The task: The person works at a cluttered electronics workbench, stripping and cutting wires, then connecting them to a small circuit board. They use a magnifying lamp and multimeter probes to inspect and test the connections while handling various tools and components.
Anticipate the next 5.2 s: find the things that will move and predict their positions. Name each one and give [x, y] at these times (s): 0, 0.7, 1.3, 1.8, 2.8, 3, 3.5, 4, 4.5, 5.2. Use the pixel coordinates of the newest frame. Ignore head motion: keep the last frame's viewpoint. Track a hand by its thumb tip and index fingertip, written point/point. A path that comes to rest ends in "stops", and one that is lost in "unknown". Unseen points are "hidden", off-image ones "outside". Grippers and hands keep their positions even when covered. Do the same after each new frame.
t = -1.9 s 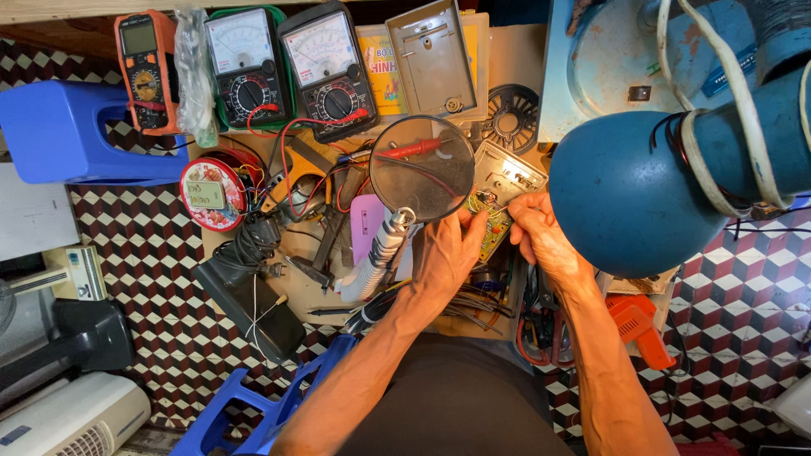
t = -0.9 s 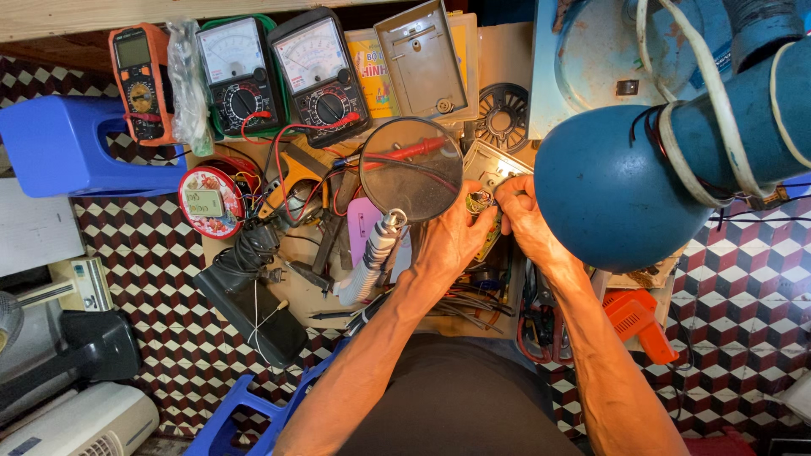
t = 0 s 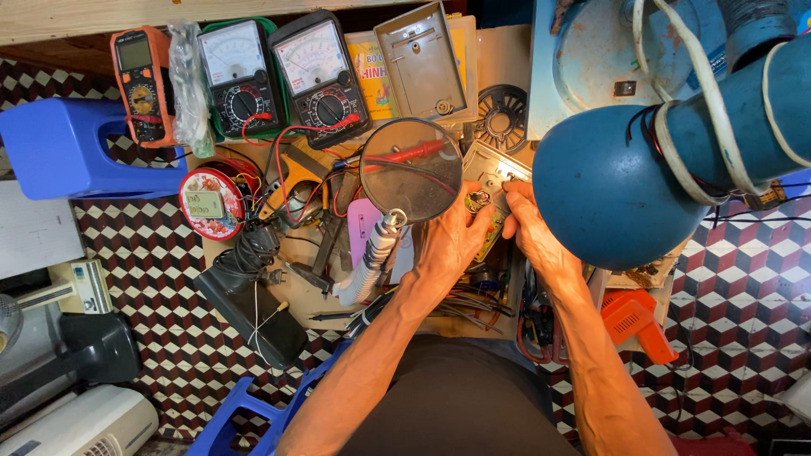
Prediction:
right hand: [512, 194]/[504, 188] [505, 198]/[497, 206] [501, 193]/[494, 200] [501, 191]/[496, 199] [506, 199]/[497, 194] [513, 192]/[507, 196] [501, 191]/[492, 198] [495, 191]/[490, 192] [495, 193]/[491, 189] [502, 200]/[494, 191]

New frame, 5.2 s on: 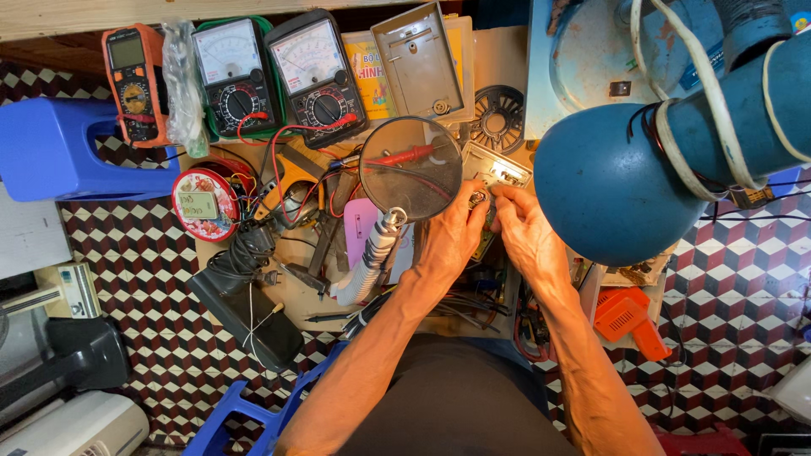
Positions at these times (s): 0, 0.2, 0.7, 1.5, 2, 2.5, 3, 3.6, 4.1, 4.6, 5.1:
left hand: [487, 204]/[481, 184] [487, 205]/[480, 185] [487, 205]/[478, 187] [483, 206]/[477, 188] [482, 206]/[476, 188] [485, 208]/[476, 186] [483, 210]/[478, 188] [478, 206]/[477, 191] [476, 200]/[473, 195] [476, 202]/[475, 205] [474, 201]/[472, 211]
right hand: [500, 199]/[492, 190] [502, 206]/[495, 199] [499, 207]/[490, 198] [497, 210]/[485, 199] stops

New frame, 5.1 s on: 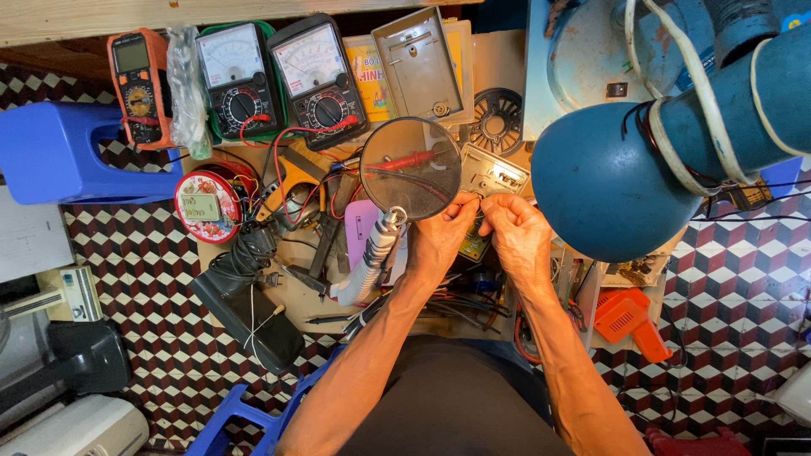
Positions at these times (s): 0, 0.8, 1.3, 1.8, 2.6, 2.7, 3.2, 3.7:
left hand: [474, 202]/[471, 211] [475, 202]/[471, 215] [473, 201]/[469, 214] [474, 204]/[468, 189] stops

